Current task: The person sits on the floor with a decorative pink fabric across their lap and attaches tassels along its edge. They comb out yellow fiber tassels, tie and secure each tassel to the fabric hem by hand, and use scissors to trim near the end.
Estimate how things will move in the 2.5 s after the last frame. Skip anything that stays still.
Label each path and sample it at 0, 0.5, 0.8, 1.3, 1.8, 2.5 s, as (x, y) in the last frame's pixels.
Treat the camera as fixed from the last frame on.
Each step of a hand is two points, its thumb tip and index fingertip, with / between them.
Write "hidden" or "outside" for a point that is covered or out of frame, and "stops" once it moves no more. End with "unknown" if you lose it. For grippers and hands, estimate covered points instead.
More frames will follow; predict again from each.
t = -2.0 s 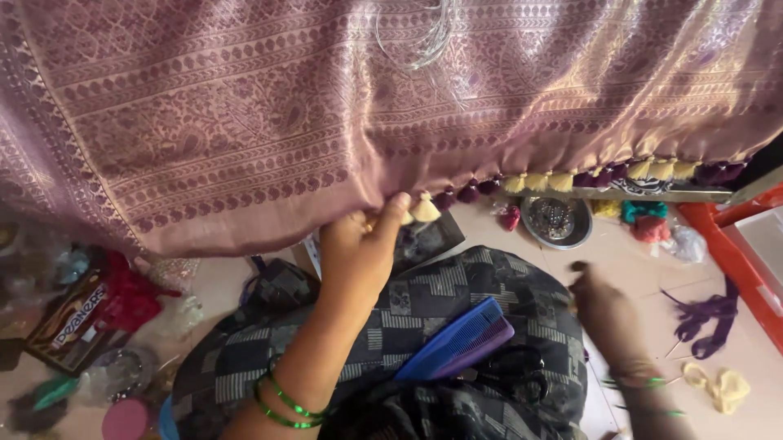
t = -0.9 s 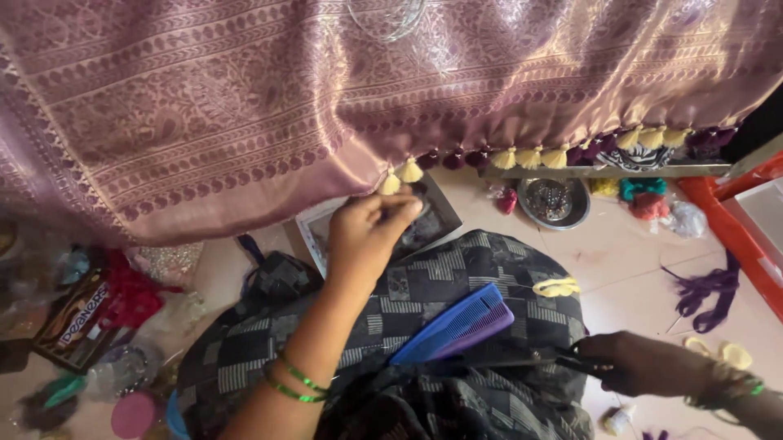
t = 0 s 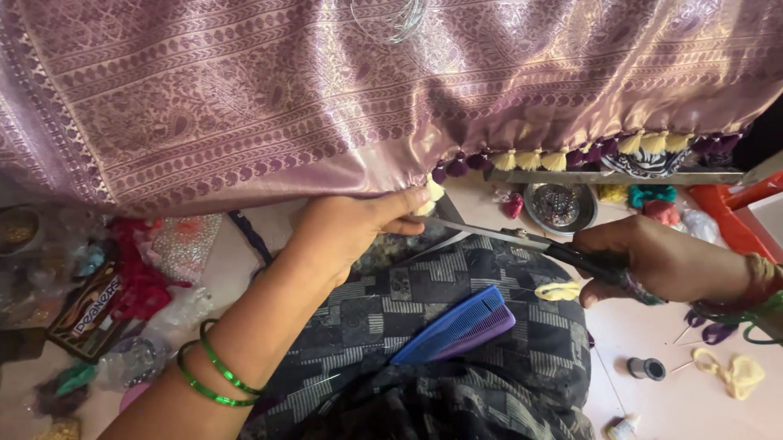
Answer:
black-handled scissors: (538, 246) (543, 240) (542, 307) (516, 383) stops
yellow thread bundle with needle: (558, 291) (558, 291) (558, 291) (568, 286) (540, 276) (478, 255)
left hand: (418, 194)/(427, 192) (423, 189)/(429, 195) (411, 183)/(407, 170) (399, 195)/(405, 207) (387, 298)/(380, 318) (350, 309)/(351, 305)
right hand: (580, 312)/(575, 266) (586, 308)/(574, 257) (587, 353)/(575, 311) (538, 319)/(526, 306) (543, 290)/(533, 280) (650, 204)/(640, 194)

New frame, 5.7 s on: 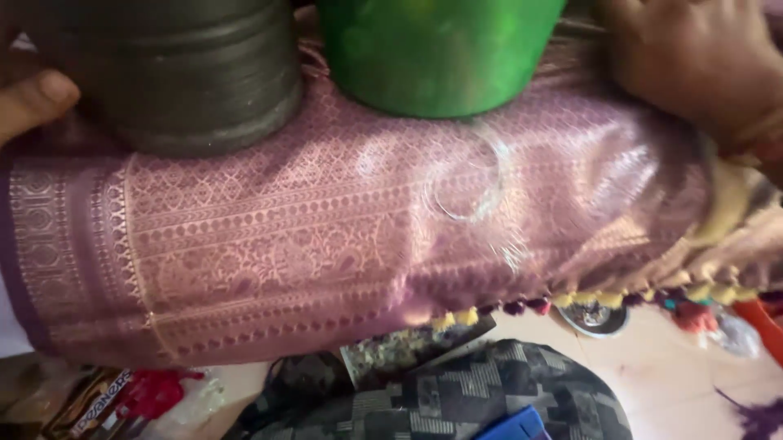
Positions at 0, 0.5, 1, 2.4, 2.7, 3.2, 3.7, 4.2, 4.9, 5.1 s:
yellow thread bundle with needle: (724, 202) outside outside (507, 343) (510, 342) (506, 360) (512, 365) (516, 330) (557, 391) (512, 326)
pink brocade fabric with tassels: (398, 214) (469, 199) (507, 233) (473, 203) (486, 205) (480, 202) (491, 203) (485, 191) (506, 209) (479, 192)
left hand: (71, 90)/(82, 43) (233, 97)/(205, 3) (375, 411)/(403, 395) (513, 327)/(519, 317) (519, 325)/(526, 320) (505, 311)/(518, 335) (499, 307)/(507, 333) (493, 300)/(511, 323) (523, 330)/(525, 317) (513, 321)/(528, 323)

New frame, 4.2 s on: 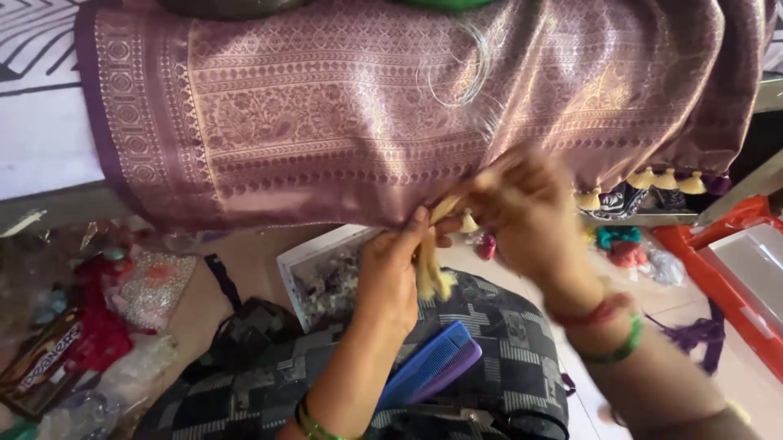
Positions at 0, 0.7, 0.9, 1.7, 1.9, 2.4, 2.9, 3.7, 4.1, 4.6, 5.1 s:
blue comb: (423, 363) (423, 363) (423, 363) (423, 363) (411, 366) (430, 359) (508, 272) (430, 378) (430, 353) stops
yellow thread bundle with needle: (432, 251) (483, 323) (437, 256) (426, 255) (417, 245) (415, 265) (413, 276) (427, 275) (421, 296) (464, 285) (422, 274)
pink brocade fabric with tassels: (404, 116) (419, 128) (401, 121) (386, 132) (388, 116) (397, 117) (395, 116) (412, 129) (425, 125) (424, 134) (414, 141)
left hand: (415, 226)/(433, 250) (439, 251)/(441, 237) (437, 251)/(451, 254) (428, 217)/(429, 221) (426, 218)/(416, 249) (414, 220)/(420, 243) (413, 224)/(426, 241) (430, 252)/(440, 269) (424, 251)/(437, 252) (442, 253)/(453, 257) (431, 252)/(439, 251)
right hand: (484, 177)/(495, 175) (576, 380)/(568, 379) (481, 317)/(455, 319) (450, 332)/(444, 310) (415, 390)/(398, 368) (432, 390)/(408, 384) (473, 287)/(468, 273) (449, 380)/(436, 341) (436, 231)/(427, 251) (473, 268)/(468, 270) (506, 129)/(502, 130)

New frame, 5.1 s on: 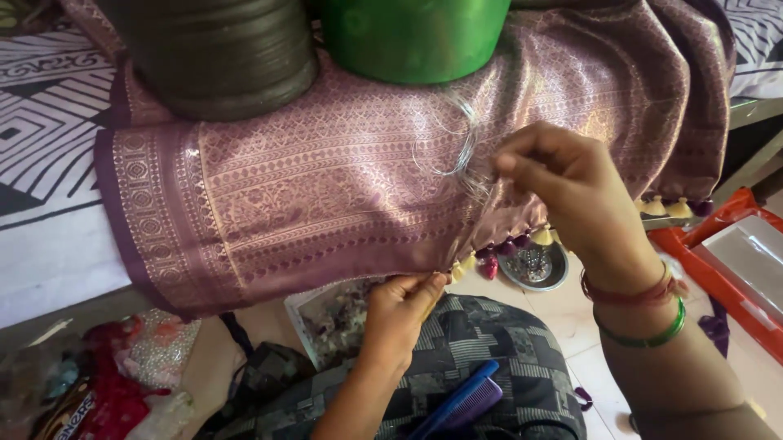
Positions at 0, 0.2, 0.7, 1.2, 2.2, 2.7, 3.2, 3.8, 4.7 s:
yellow thread bundle with needle: (432, 303) (435, 315) (435, 302) (432, 312) (425, 333) hidden hidden (425, 323) hidden
pink brocade fabric with tassels: (410, 177) (404, 173) (397, 164) (401, 165) (391, 167) (393, 167) (400, 148) (394, 159) (387, 154)
left hand: (438, 281)/(445, 278) (440, 282)/(451, 287) (427, 279)/(439, 281) (439, 285)/(448, 283) (438, 283)/(451, 283) (445, 295)/(450, 292) (408, 269)/(404, 258) (422, 282)/(426, 276) (416, 279)/(421, 281)
right hand: (500, 168)/(496, 167) (544, 210)/(540, 219) (590, 305)/(579, 301) (455, 327)/(435, 290) (445, 342)/(444, 307) (457, 262)/(445, 257) (410, 249)/(402, 239) (456, 277)/(451, 263) (429, 282)/(421, 267)

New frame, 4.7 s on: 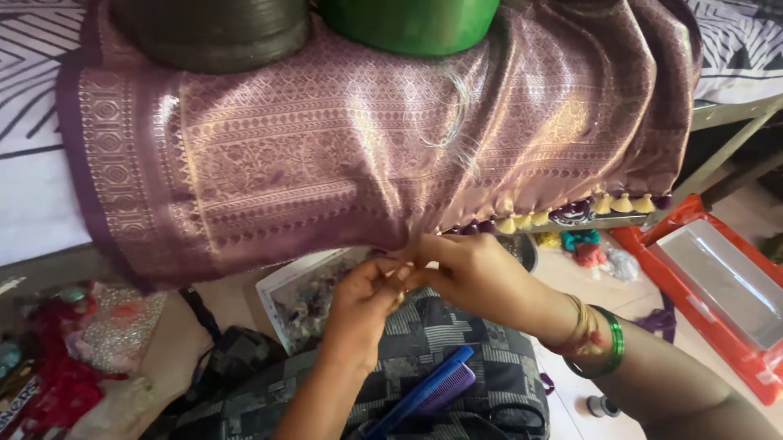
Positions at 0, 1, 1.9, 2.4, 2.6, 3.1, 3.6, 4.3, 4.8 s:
left hand: (406, 273)/(411, 276) (412, 269)/(409, 271) (426, 277)/(415, 272) (431, 278)/(423, 276) (436, 283)/(432, 273) (422, 279)/(421, 279) (418, 280)/(413, 275) (439, 296)/(434, 283) (405, 274)/(410, 255)
right hand: (422, 275)/(415, 260) (426, 256)/(421, 243) (434, 263)/(430, 265) (433, 265)/(434, 265) (448, 284)/(448, 275) (437, 275)/(421, 247) (433, 276)/(424, 263) (439, 278)/(436, 275) (444, 264)/(445, 255)

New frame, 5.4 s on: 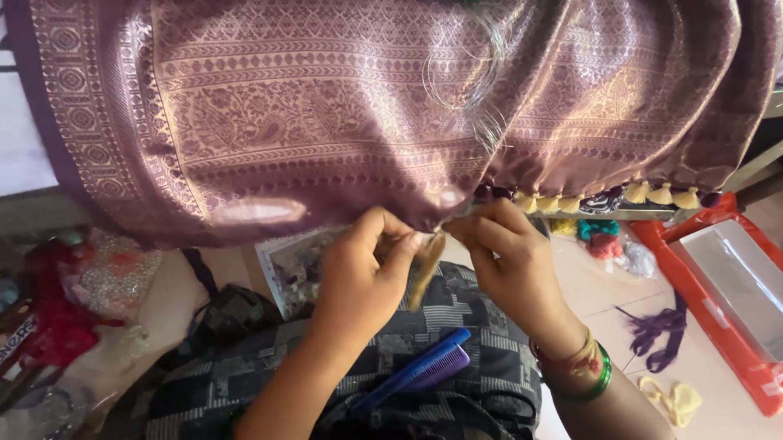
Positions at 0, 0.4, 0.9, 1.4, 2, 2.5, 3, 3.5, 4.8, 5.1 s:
black-handled scissors: (485, 406) (485, 406) (485, 406) (485, 406) (485, 406) (510, 412) (521, 415) (525, 316) (521, 240) (519, 240)
yellow thread bundle with needle: (425, 269) (419, 278) (412, 290) (408, 272) (405, 253) (417, 259) (414, 234) (410, 233) (420, 232) (416, 246)
pink brocade fabric with tassels: (398, 110) (385, 115) (390, 111) (389, 110) (390, 112) (397, 107) (406, 102) (404, 95) (411, 93) (410, 90)
left hand: (413, 239)/(405, 243) (436, 248)/(438, 242) (419, 250)/(424, 247) (430, 252)/(427, 250) (387, 239)/(385, 245) (414, 261)/(414, 254) (413, 251)/(407, 244) (396, 239)/(390, 244) (421, 227)/(435, 238) (419, 230)/(431, 239)
right hand: (466, 238)/(452, 227) (461, 244)/(454, 235) (437, 245)/(423, 230) (447, 256)/(442, 237) (443, 249)/(446, 245) (471, 375)/(465, 364) (555, 431)/(540, 408) (566, 376)/(553, 359) (539, 306)/(553, 247) (541, 296)/(550, 265)

